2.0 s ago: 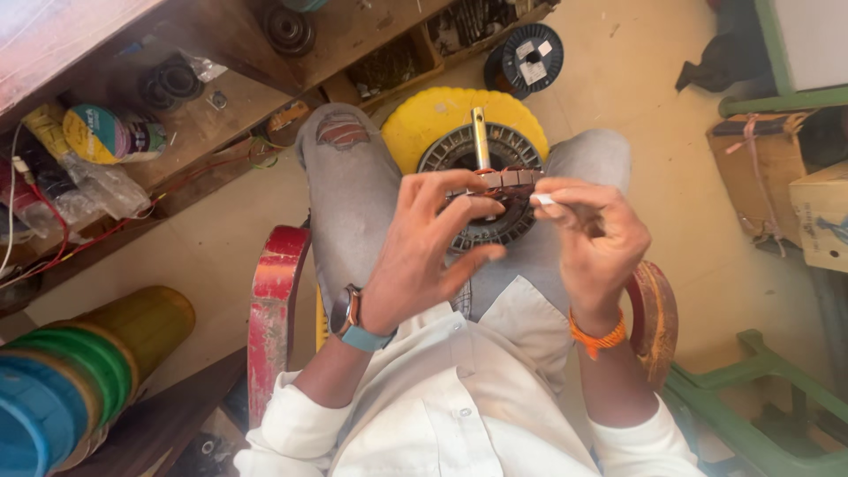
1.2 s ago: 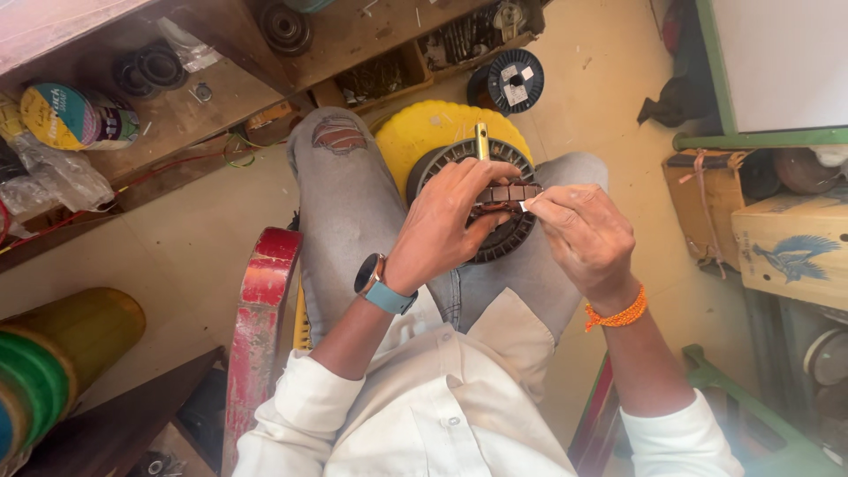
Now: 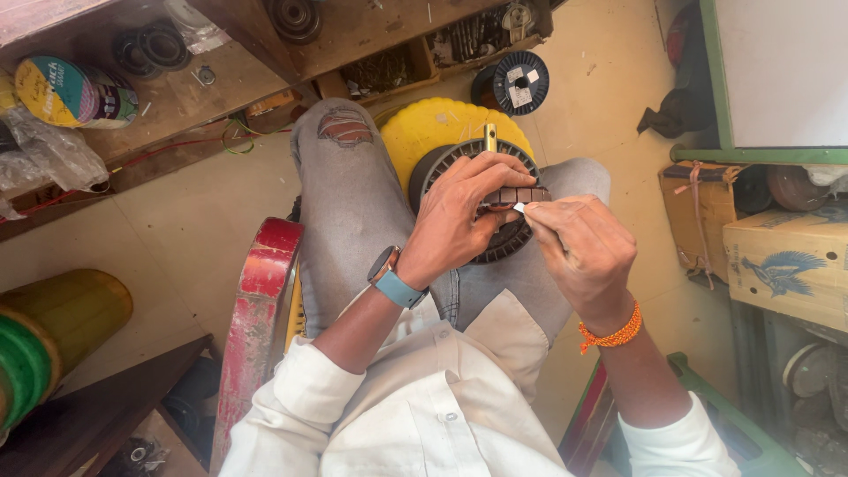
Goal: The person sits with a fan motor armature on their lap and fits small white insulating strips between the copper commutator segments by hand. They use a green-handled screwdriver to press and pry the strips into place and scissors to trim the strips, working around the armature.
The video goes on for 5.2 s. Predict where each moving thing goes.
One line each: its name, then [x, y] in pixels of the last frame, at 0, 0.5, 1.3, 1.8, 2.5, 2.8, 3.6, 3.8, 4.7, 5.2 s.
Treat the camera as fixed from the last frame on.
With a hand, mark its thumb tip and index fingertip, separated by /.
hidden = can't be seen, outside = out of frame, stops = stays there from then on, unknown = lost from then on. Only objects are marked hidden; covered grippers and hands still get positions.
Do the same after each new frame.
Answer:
copper-wound fan motor armature with shaft: [494, 197] [510, 200] [572, 138] [559, 140] [544, 135] [534, 142] [546, 151] [552, 151] [568, 149] [558, 148]
small white insulating strip: [519, 208] [539, 209] [599, 143] [597, 149] [561, 146] [555, 150] [567, 161] [577, 158] [610, 153] [609, 153]
left hand: [510, 218]/[527, 184] [519, 216]/[537, 178] [587, 156]/[594, 120] [521, 186]/[580, 149] [518, 189]/[551, 140] [543, 151]/[553, 99] [555, 171]/[560, 138] [564, 171]/[567, 135] [583, 173]/[597, 135] [585, 172]/[590, 129]
right hand: [530, 214]/[535, 207] [551, 216]/[556, 206] [606, 157]/[613, 144] [606, 152]/[617, 140] [570, 151]/[583, 141] [567, 157]/[578, 144] [579, 170]/[590, 158] [587, 169]/[597, 157] [617, 166]/[614, 151] [617, 158]/[618, 148]

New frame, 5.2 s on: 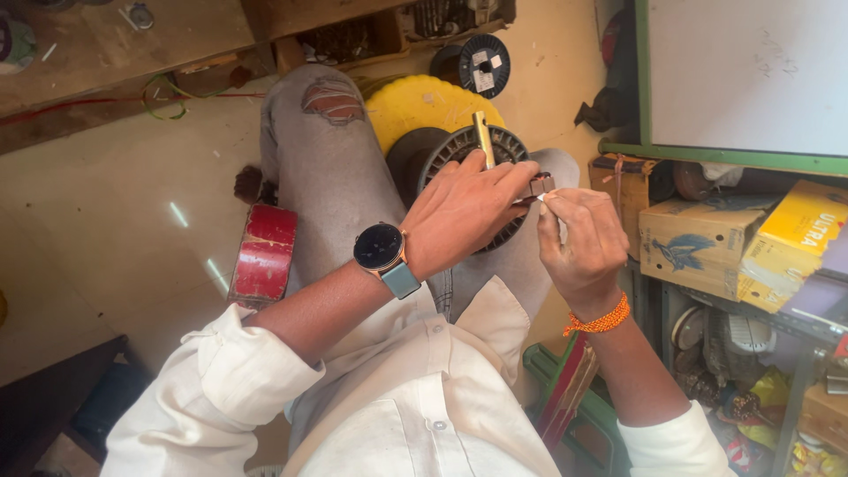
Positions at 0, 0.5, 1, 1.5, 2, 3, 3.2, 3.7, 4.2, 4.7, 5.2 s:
copper-wound fan motor armature with shaft: [498, 189] [502, 189] [504, 191] [499, 188] [503, 187] [499, 184] [494, 181] [493, 174] [483, 171] [491, 182] [494, 187]
small white insulating strip: [542, 197] [544, 200] [555, 197] [547, 193] [547, 192] [542, 193] [536, 186] [522, 182] [510, 198] [520, 205] [528, 211]
left hand: [521, 213]/[528, 176] [509, 212]/[533, 174] [517, 206]/[531, 179] [521, 205]/[525, 175] [514, 199]/[528, 173] [519, 211]/[522, 174] [517, 206]/[519, 173] [504, 200]/[513, 163] [487, 197]/[507, 159] [504, 199]/[552, 185] [481, 210]/[514, 167]
right hand: [548, 201]/[551, 196] [553, 206]/[549, 196] [558, 203]/[555, 198] [551, 199]/[554, 197] [549, 193]/[545, 191] [545, 194]/[549, 190] [545, 192]/[542, 187] [529, 185]/[534, 180] [523, 206]/[525, 203] [553, 224]/[550, 209] [536, 209]/[543, 206]

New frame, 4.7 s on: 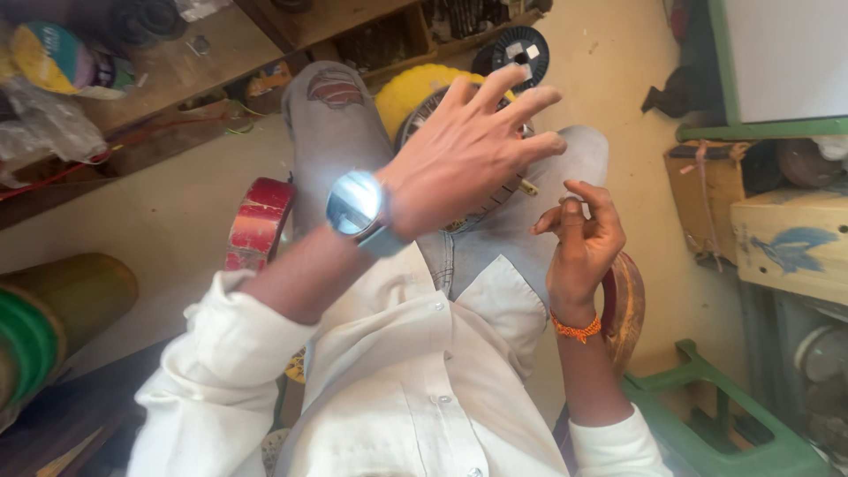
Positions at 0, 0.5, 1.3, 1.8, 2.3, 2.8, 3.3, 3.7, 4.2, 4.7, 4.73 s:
copper-wound fan motor armature with shaft: [484, 152] [490, 158] [469, 148] [475, 142] [474, 141] [481, 131] [478, 119] [485, 138] [489, 120] [494, 103] [495, 100]
small white insulating strip: [528, 178] [544, 186] [488, 174] [487, 169] [486, 172] [539, 131] outside outside stops
left hand: [501, 169]/[545, 149] [485, 184]/[501, 133] [485, 160]/[484, 95] [488, 154]/[495, 114] [482, 154]/[489, 115] [488, 148]/[497, 112] [487, 129]/[498, 94] [497, 155]/[511, 117] [517, 112]/[528, 51] [516, 108]/[526, 69] [516, 106]/[526, 67]
right hand: [570, 199]/[568, 184] [543, 181]/[552, 178] [494, 175]/[497, 170] [491, 169]/[498, 163] [485, 170]/[498, 166] [543, 132]/[550, 127] outside outside outside outside outside

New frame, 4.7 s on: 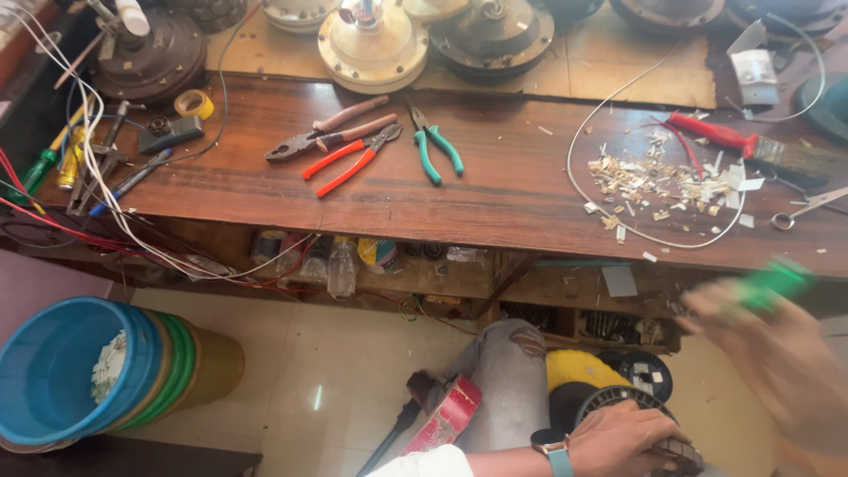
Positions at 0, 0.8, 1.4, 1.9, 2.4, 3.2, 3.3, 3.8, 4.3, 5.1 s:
copper-wound fan motor armature with shaft: [659, 454] [643, 442] [643, 450] [643, 451] [644, 456] [652, 463] [651, 463] [647, 445] [646, 440] [637, 445]
green-handled screwdriver: [765, 289] outside outside outside outside outside outside [732, 431] [549, 209] [549, 209]
left hand: [678, 470]/[692, 444] [649, 452]/[665, 425] [645, 474]/[667, 442] [643, 475]/[665, 443] outside/[672, 446] outside/[684, 457] outside/[684, 458] [659, 466]/[673, 434] [660, 459]/[669, 431] [646, 462]/[659, 433]
right hand: [726, 308]/[695, 297] outside outside/[732, 471] [692, 476]/[708, 468] outside outside outside [698, 425]/[712, 412] [596, 250]/[600, 228] outside/[663, 454]

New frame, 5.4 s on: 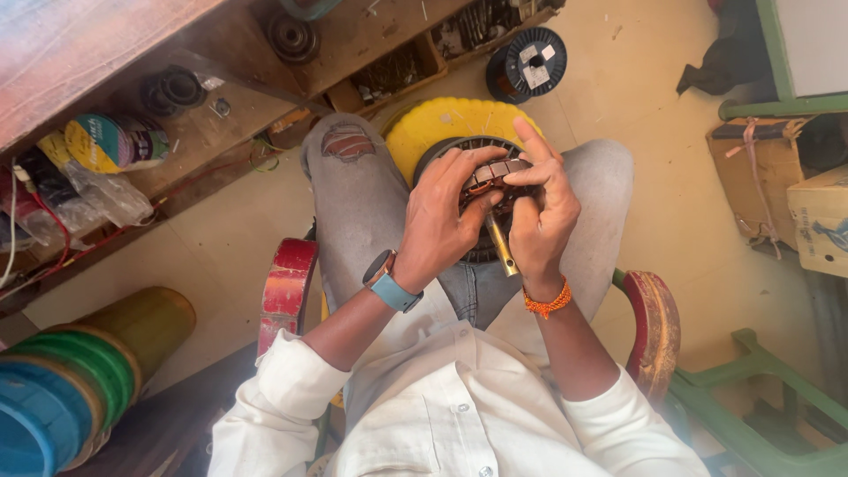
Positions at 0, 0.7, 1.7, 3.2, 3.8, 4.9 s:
copper-wound fan motor armature with shaft: [485, 182] [499, 187] [508, 181] [495, 176] [497, 180] [499, 192]
small white insulating strip: hidden hidden hidden [534, 178] [521, 182] [515, 199]
left hand: [494, 199]/[498, 156] [511, 196]/[514, 167] [530, 196]/[542, 166] [514, 197]/[523, 158] [512, 208]/[517, 160] [512, 208]/[522, 165]
right hand: [525, 188]/[514, 181] [533, 198]/[531, 187] outside [544, 183]/[546, 171] [535, 185]/[536, 175] [531, 210]/[529, 201]

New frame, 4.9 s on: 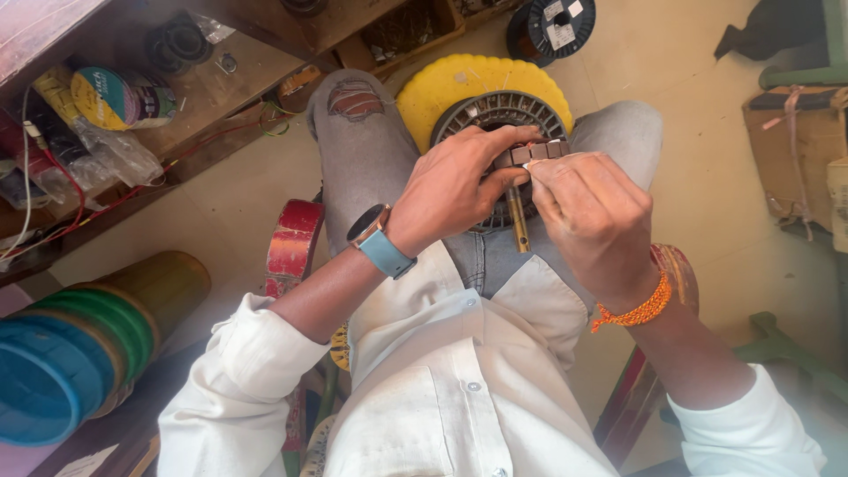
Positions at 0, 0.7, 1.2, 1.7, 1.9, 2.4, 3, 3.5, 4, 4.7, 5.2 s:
copper-wound fan motor armature with shaft: [510, 159] [516, 153] [521, 145] [519, 150] [518, 148] [510, 199] stops
small white insulating strip: [526, 166] [543, 160] [542, 153] [542, 160] [543, 154] [531, 226] hidden hidden hidden hidden hidden
left hand: [523, 176]/[535, 131] [540, 171]/[545, 131] [541, 162]/[544, 129] [543, 170]/[545, 128] [542, 168]/[544, 127] [522, 238]/[540, 193] [529, 251]/[512, 212] [527, 249]/[502, 213] [518, 254]/[501, 217] [522, 244]/[502, 218] [518, 253]/[505, 214]
right hand: [542, 177]/[540, 168] [558, 169]/[554, 162] [559, 167]/[546, 154] [571, 176]/[546, 163] [567, 164]/[541, 152] [533, 226]/[547, 194] [524, 249]/[536, 214] stops

